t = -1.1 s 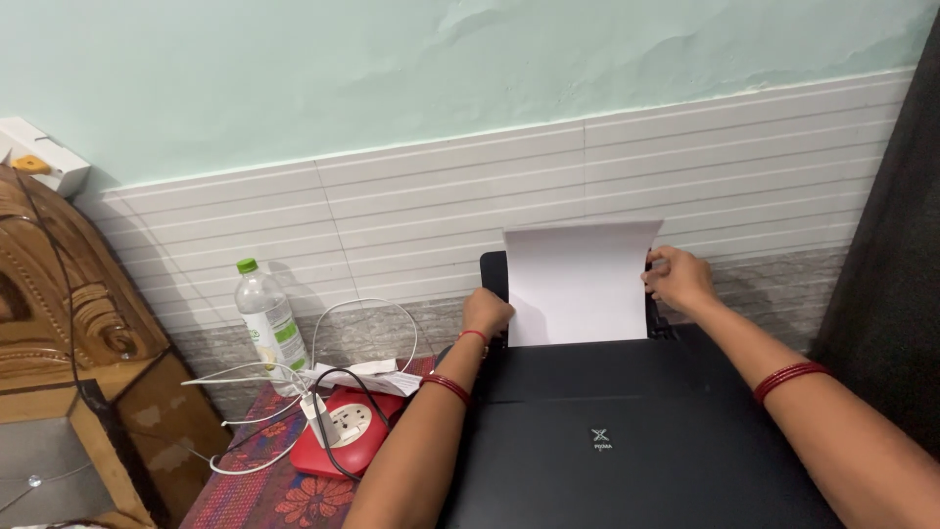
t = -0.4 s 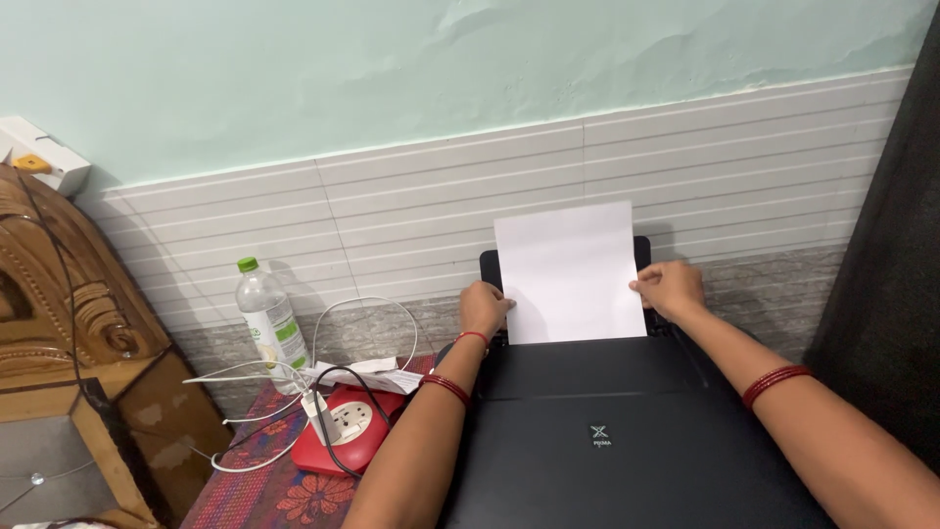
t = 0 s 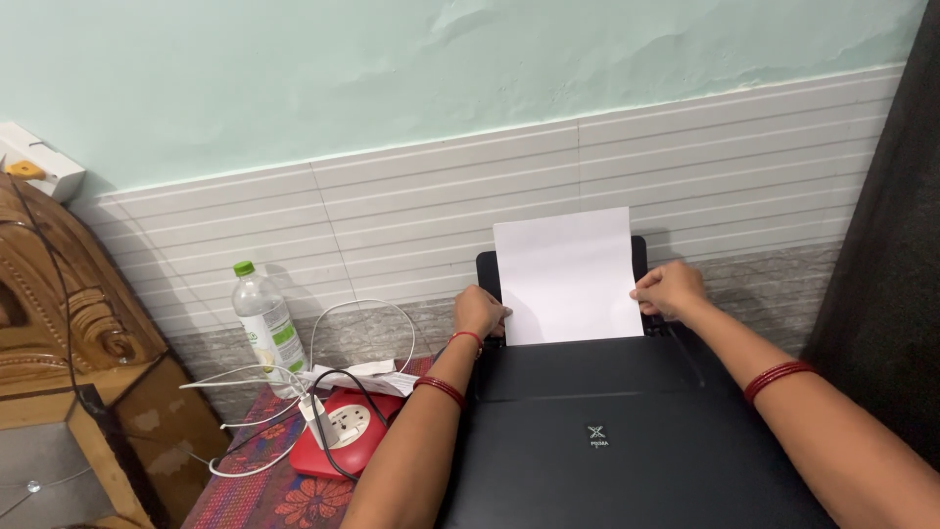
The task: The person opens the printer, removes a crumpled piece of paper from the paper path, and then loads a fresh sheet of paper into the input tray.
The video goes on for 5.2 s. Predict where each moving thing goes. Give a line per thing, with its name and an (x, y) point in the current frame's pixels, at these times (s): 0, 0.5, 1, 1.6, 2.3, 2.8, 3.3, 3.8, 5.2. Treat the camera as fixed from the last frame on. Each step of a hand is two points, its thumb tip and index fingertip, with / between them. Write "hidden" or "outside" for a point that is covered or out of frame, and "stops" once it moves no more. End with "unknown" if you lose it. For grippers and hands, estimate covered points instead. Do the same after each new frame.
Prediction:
white paper sheets: (567, 278) (568, 281) (569, 280) (566, 281) (572, 279) (568, 278) (566, 278) (564, 282) (548, 301)
black printer: (605, 426) (605, 426) (605, 426) (605, 426) (605, 426) (605, 426) (605, 426) (605, 426) (627, 432)
left hand: (510, 308)/(504, 313) (506, 290)/(500, 289) (515, 270)/(483, 234) (511, 264)/(484, 227) (525, 259)/(506, 218) (519, 276)/(481, 262) (523, 288)/(486, 278) (503, 290)/(483, 280) (417, 474)/(421, 438)
right hand: (634, 293)/(639, 292) (625, 283)/(626, 268) (622, 267)/(644, 220) (625, 262)/(638, 220) (632, 266)/(642, 231) (628, 286)/(635, 273) (623, 300)/(638, 275) (619, 309)/(630, 296) (487, 507)/(441, 474)

